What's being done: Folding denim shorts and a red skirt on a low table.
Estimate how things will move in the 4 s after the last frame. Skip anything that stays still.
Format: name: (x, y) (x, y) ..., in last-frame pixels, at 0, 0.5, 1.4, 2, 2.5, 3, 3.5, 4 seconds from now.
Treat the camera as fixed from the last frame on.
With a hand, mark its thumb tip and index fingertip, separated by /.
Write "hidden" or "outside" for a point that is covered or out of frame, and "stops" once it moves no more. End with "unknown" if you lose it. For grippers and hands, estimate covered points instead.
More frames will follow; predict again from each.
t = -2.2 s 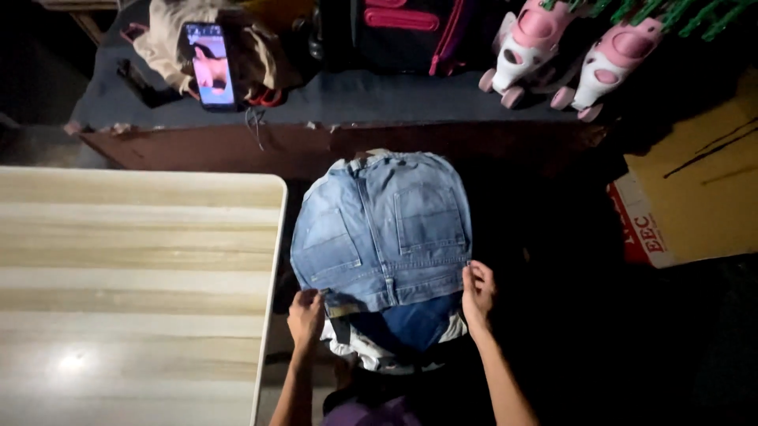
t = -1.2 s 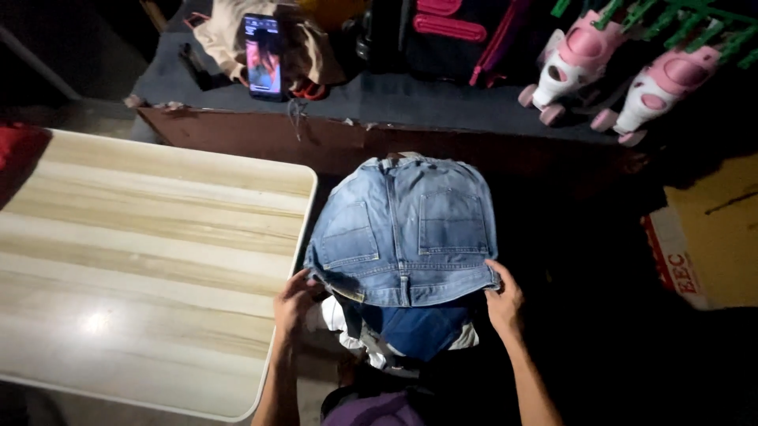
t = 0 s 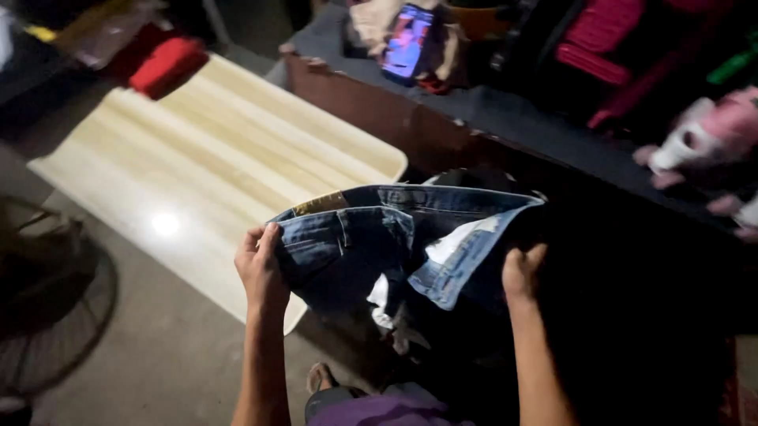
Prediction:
blue denim shorts: (397, 246) (268, 304) outside outside outside (115, 131) (133, 135) (164, 137)
left hand: (271, 226)/(276, 228) (112, 325)/(121, 323) outside outside outside (65, 72)/(64, 71) (73, 100)/(76, 93) (143, 142)/(160, 132)
right hand: (515, 248)/(544, 238) (342, 236)/(341, 232) outside outside (80, 110)/(91, 116) (174, 134)/(199, 128) (190, 176)/(211, 165) (218, 177)/(224, 180)

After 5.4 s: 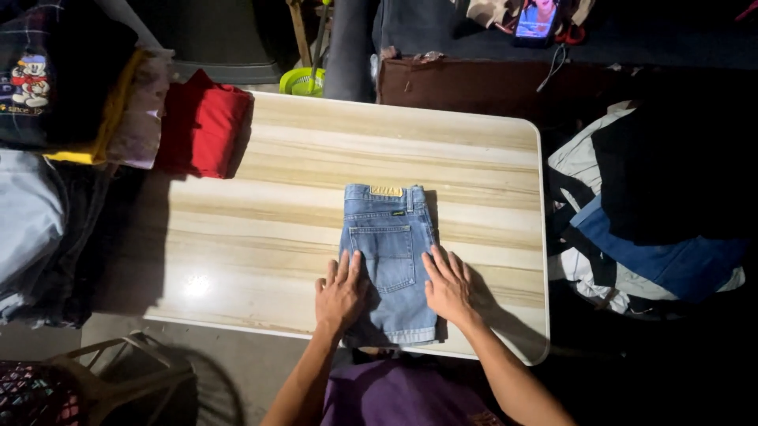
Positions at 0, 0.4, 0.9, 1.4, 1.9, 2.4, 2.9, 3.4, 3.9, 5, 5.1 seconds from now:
blue denim shorts: (388, 263) (392, 265) (393, 262) (394, 263) (393, 265) (391, 265) (383, 258) (338, 257) (329, 259) (332, 253) (330, 251)
left hand: (366, 284)/(357, 253) (356, 280)/(358, 254) (367, 284)/(368, 256) (364, 273)/(365, 247) (345, 286)/(363, 266) (350, 291)/(360, 267) (394, 259)/(388, 254) (245, 268)/(232, 267) (245, 275)/(225, 268) (344, 291)/(332, 301) (342, 288)/(332, 294)
right hand: (428, 283)/(425, 252) (446, 281)/(430, 259) (396, 261)/(395, 238) (429, 260)/(426, 241) (450, 285)/(429, 265) (444, 282)/(428, 265) (395, 277)/(413, 257) (348, 274)/(344, 248) (333, 284)/(325, 254) (332, 211)/(343, 184) (334, 211)/(346, 187)

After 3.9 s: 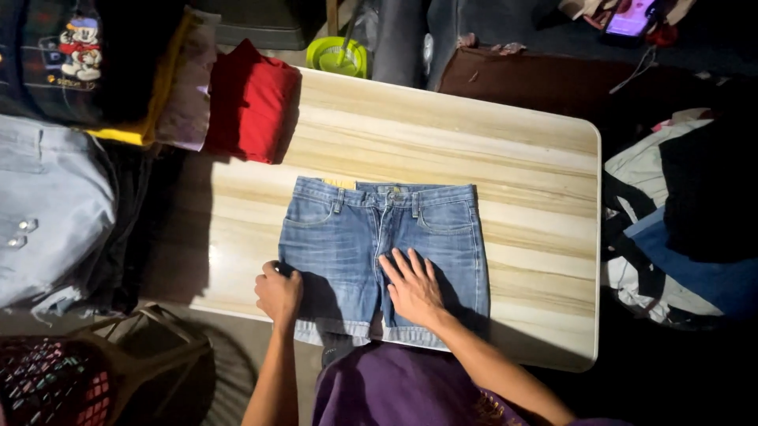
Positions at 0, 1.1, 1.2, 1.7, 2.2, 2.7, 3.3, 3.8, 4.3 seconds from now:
blue denim shorts: (384, 260) (385, 254) (383, 252) (412, 249) (512, 267) (449, 256) (467, 246) (467, 238) (471, 236)
left hand: (295, 273)/(274, 264) (398, 293)/(383, 302) (397, 292)/(383, 295) (435, 281)/(402, 260) (494, 283)/(492, 263) (409, 282)/(396, 283) (472, 190)/(473, 163) (471, 166)/(465, 161) (482, 159)/(472, 155)
right hand: (390, 288)/(383, 257) (387, 210)/(398, 182) (388, 210)/(400, 185) (429, 200)/(439, 193) (498, 158)/(516, 150) (478, 257)/(492, 258) (489, 284)/(511, 279) (511, 273)/(525, 283) (518, 272)/(524, 276)

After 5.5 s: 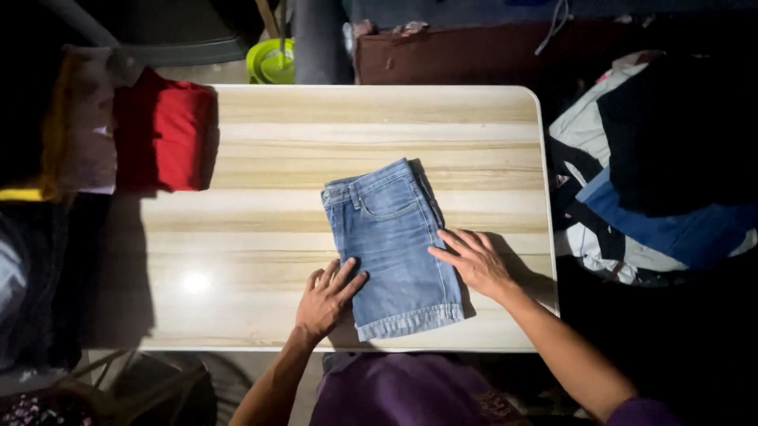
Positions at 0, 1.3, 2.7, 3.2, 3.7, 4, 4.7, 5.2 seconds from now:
blue denim shorts: (396, 251) (385, 227) (356, 238) (373, 250) (361, 255) (282, 212) (149, 98) (176, 111)
left hand: (347, 299)/(364, 274) (334, 255)/(341, 261) (318, 264)/(301, 244) (333, 298)/(327, 279) (322, 272)/(320, 270) (234, 234)/(235, 227) (104, 136)/(92, 121) (132, 142)/(125, 143)
right hand: (467, 259)/(430, 248) (423, 228)/(434, 242) (402, 238)/(414, 220) (444, 226)/(409, 230) (381, 265)/(406, 243) (310, 220)/(337, 197) (175, 102)/(184, 73) (199, 120)/(218, 111)

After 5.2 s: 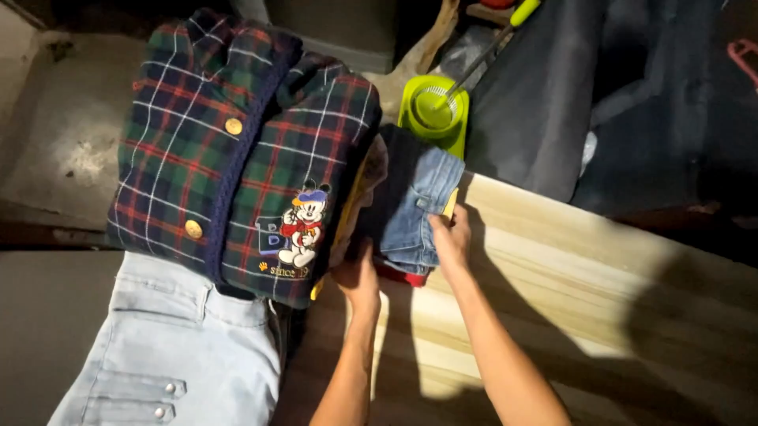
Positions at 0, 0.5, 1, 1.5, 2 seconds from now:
blue denim shorts: (410, 204) (431, 219) (441, 218) (434, 200) (427, 213)
left hand: (366, 239)/(349, 232) (392, 253)/(362, 240) (437, 223)/(421, 184) (423, 243)/(416, 220) (453, 282)/(452, 259)
right hand: (429, 216)/(443, 204) (446, 236)/(452, 228) (444, 243)/(472, 220) (434, 222)/(464, 206) (501, 273)/(516, 249)

